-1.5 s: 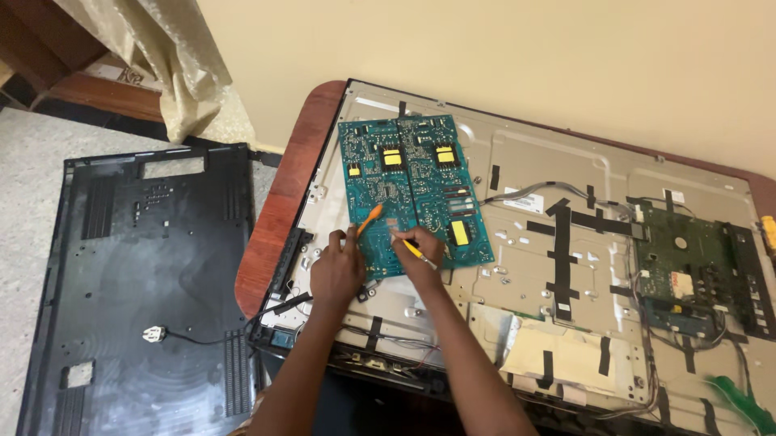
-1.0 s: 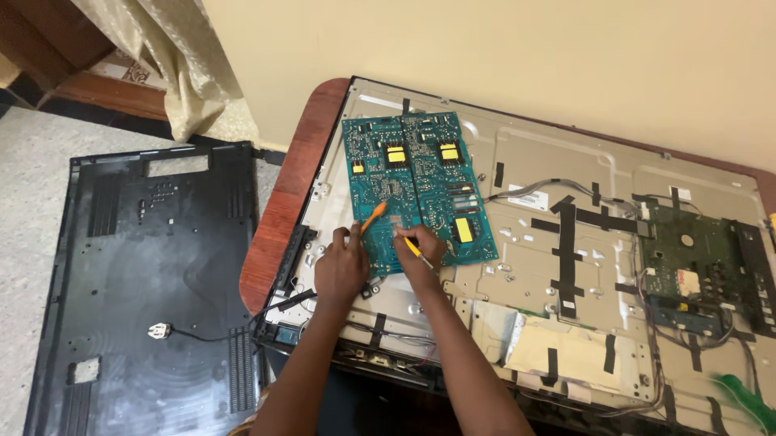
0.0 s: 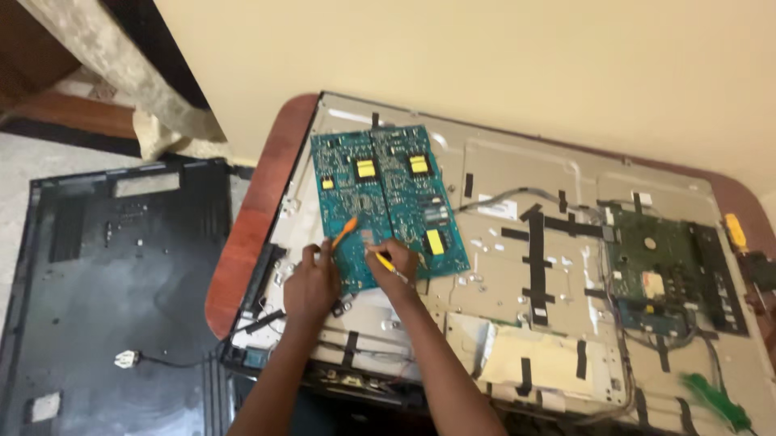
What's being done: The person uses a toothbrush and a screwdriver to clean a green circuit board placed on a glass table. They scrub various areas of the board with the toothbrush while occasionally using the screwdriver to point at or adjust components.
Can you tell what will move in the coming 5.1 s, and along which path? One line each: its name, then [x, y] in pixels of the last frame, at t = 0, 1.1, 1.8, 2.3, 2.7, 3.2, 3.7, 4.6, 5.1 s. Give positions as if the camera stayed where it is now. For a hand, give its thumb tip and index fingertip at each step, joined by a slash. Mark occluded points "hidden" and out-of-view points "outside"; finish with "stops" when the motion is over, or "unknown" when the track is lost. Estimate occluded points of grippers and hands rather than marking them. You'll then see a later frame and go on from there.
orange toothbrush: [343, 233] [344, 234] [344, 245] [352, 242] [359, 252] [354, 243] [329, 233] [332, 229] [338, 236]
thin yellow screwdriver: [388, 265] [381, 268] [399, 258] [396, 260] [395, 265] [396, 262] [401, 239] stops
left hand: [334, 261]/[329, 239] [332, 260]/[325, 237] [337, 295]/[328, 244] [333, 273]/[334, 254] [336, 285]/[339, 256] [338, 261]/[340, 247] [320, 266]/[313, 243] [337, 260]/[317, 240] [337, 261]/[317, 241]
right hand: [373, 250]/[377, 247] [366, 249]/[370, 247] [384, 238]/[389, 240] [382, 241]/[388, 240] [384, 243]/[389, 241] [382, 244]/[387, 244] [377, 236]/[378, 234] stops

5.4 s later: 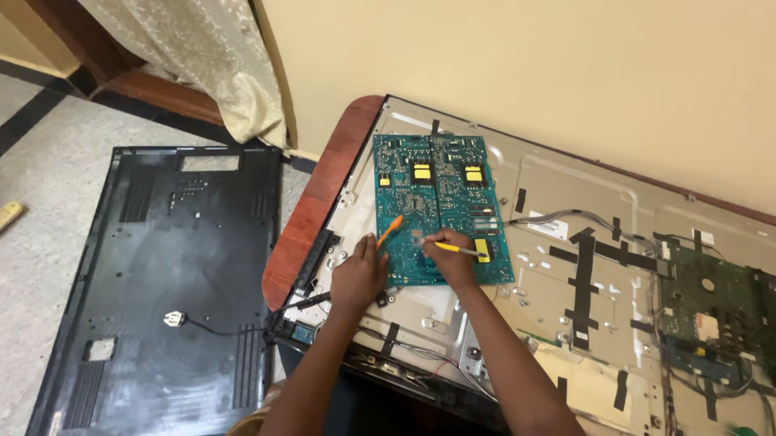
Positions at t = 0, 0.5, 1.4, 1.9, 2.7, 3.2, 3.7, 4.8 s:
orange toothbrush: [389, 231] [386, 226] [400, 248] [398, 240] [408, 240] [398, 240] [398, 244] [381, 233]
left hand: [385, 253]/[369, 231] [383, 252]/[370, 233] [377, 267]/[382, 238] [383, 268]/[382, 250] [390, 264]/[388, 257] [375, 262]/[382, 251] [376, 263]/[379, 256] [377, 257]/[364, 240]
right hand: [423, 240]/[426, 241] [419, 240]/[424, 240] [440, 232]/[443, 231] [437, 237]/[442, 237] [436, 241]/[440, 240] [435, 240]/[440, 240] [436, 239]/[441, 238] [422, 247]/[424, 245]

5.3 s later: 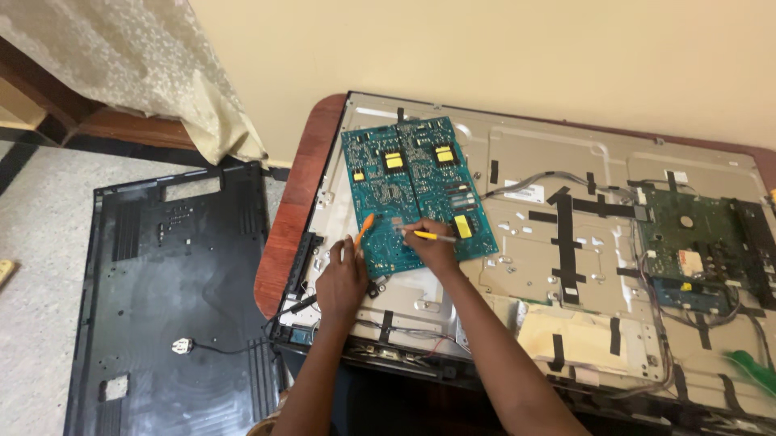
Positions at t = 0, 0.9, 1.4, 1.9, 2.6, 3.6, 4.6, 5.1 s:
orange toothbrush: [363, 230] [363, 234] [365, 228] [365, 235] [363, 230] [380, 241] [367, 232] [367, 226]
left hand: [359, 256]/[347, 240] [360, 254]/[348, 238] [360, 255]/[349, 240] [360, 254]/[349, 239] [358, 260]/[348, 238] [377, 278]/[371, 249] [366, 267]/[356, 242] [368, 265]/[356, 238]

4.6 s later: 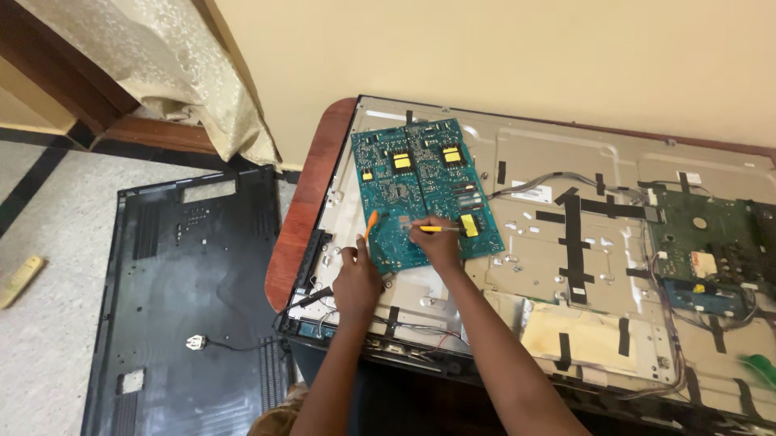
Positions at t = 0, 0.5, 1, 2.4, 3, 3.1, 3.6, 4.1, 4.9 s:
orange toothbrush: [369, 228] [369, 221] [369, 226] [371, 225] [393, 233] [397, 236] [389, 230] [382, 234] [369, 225]
left hand: [367, 261]/[358, 237] [369, 260]/[358, 233] [369, 262]/[358, 234] [369, 258]/[360, 233] [378, 265]/[379, 238] [385, 264]/[385, 240] [377, 265]/[379, 241] [374, 261]/[372, 239] [367, 260]/[357, 235]

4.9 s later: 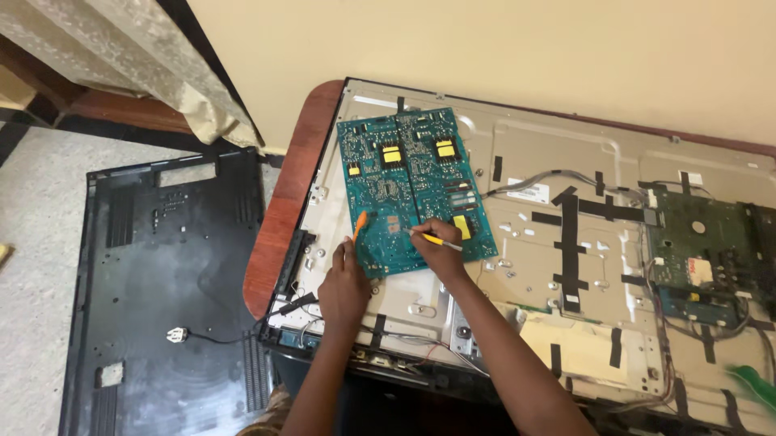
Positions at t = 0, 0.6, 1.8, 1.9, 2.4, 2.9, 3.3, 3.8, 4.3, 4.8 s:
orange toothbrush: [358, 229] [358, 229] [359, 227] [361, 227] [366, 228] [389, 239] [385, 234] [375, 228] [388, 234] [381, 231]
thin yellow screwdriver: [436, 241] [435, 240] [409, 258] [409, 260] [418, 255] [424, 263] stops
left hand: [355, 267]/[344, 239] [355, 265]/[345, 239] [355, 263]/[346, 239] [358, 263]/[348, 238] [357, 266]/[352, 240] [373, 260]/[374, 234] [372, 267]/[372, 238] [359, 261]/[364, 232] [370, 282]/[374, 241] [365, 267]/[366, 239]
right hand: [413, 233]/[414, 230] [412, 233]/[414, 228] [399, 246]/[402, 242] [397, 248]/[400, 245] [406, 245]/[409, 240] [411, 246]/[416, 242] [409, 246]/[414, 241] [408, 247]/[414, 243] [412, 247]/[417, 241] [415, 246]/[420, 242]

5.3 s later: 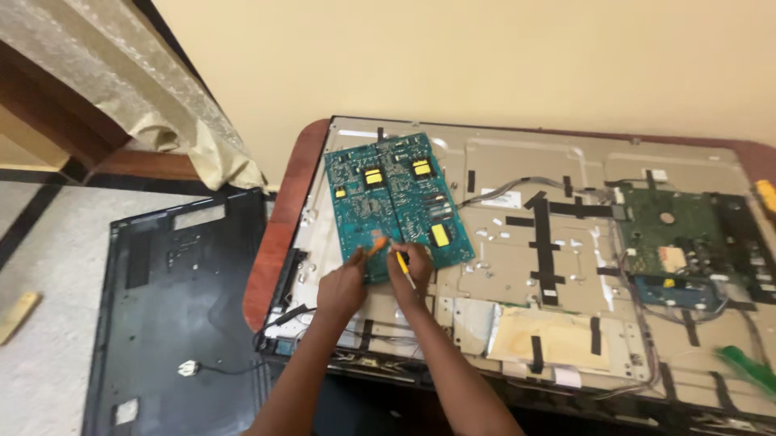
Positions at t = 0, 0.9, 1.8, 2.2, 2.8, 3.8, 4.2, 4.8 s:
orange toothbrush: [373, 249] [367, 240] [381, 247] [381, 241] [379, 242] [387, 241] [386, 246] [382, 239]
left hand: [354, 275]/[365, 249] [357, 272]/[352, 243] [389, 279]/[382, 270] [393, 269]/[391, 264] [393, 267]/[387, 267] [400, 260]/[399, 258] [395, 267]/[392, 254] [396, 260]/[372, 251]

